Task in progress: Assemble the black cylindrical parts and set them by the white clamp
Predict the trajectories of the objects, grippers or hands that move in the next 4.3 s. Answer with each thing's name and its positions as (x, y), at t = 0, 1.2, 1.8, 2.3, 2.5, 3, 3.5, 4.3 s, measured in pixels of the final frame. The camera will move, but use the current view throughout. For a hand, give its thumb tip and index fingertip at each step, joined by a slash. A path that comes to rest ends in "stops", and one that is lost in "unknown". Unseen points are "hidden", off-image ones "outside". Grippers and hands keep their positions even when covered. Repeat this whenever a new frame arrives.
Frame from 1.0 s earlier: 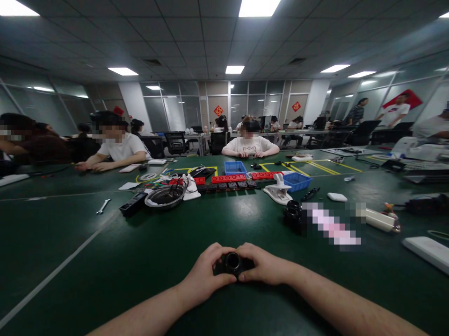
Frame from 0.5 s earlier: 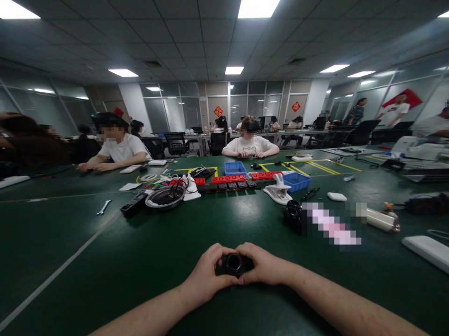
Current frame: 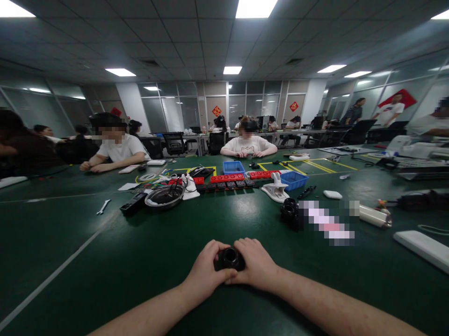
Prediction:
right hand: (227, 284)/(235, 257) (238, 277)/(232, 263) (238, 277)/(234, 262) (227, 273)/(236, 257) (232, 284)/(230, 256) (237, 280)/(233, 264) (237, 279)/(231, 263) (227, 278)/(227, 254)

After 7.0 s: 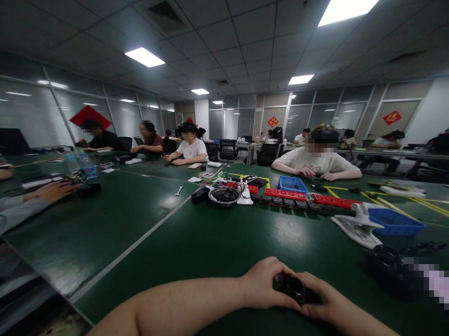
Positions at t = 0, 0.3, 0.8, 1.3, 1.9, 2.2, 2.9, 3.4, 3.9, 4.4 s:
right hand: (300, 309)/(286, 288) (292, 307)/(292, 291) (296, 313)/(284, 281) (302, 311)/(288, 290) (297, 314)/(290, 289) (289, 300)/(291, 287) (305, 317)/(284, 283) (303, 314)/(290, 294) (291, 306)/(298, 299) (297, 314)/(285, 284)

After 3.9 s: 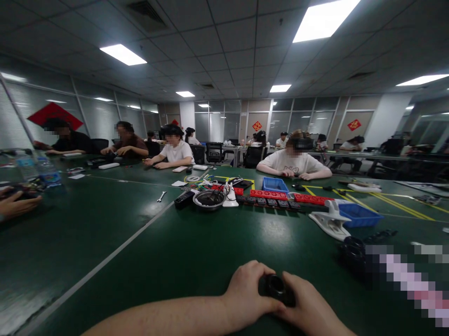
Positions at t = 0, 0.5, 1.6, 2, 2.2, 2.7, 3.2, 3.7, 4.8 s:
left hand: (285, 315)/(274, 280) (281, 312)/(278, 278) (282, 311)/(278, 278) (281, 304)/(271, 274) (279, 305)/(273, 275) (280, 311)/(279, 272) (281, 310)/(281, 276) (283, 313)/(279, 279) (283, 319)/(285, 283)
right hand: (275, 306)/(281, 297) (279, 313)/(268, 284) (282, 306)/(276, 293) (273, 298)/(277, 290) (271, 305)/(273, 279) (282, 306)/(271, 287) (281, 305)/(274, 293) (281, 309)/(276, 293) (289, 321)/(273, 292)

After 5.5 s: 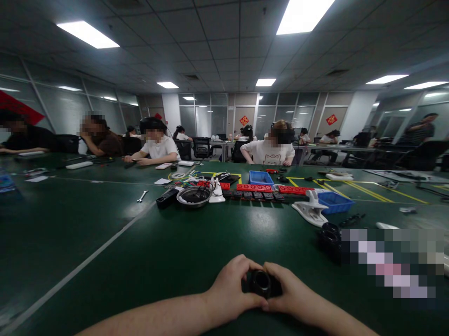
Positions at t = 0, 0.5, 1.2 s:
left hand: (268, 310)/(262, 276) (263, 300)/(260, 272) (262, 299)/(264, 274)
right hand: (262, 308)/(264, 287) (259, 304)/(256, 279) (264, 304)/(258, 285)

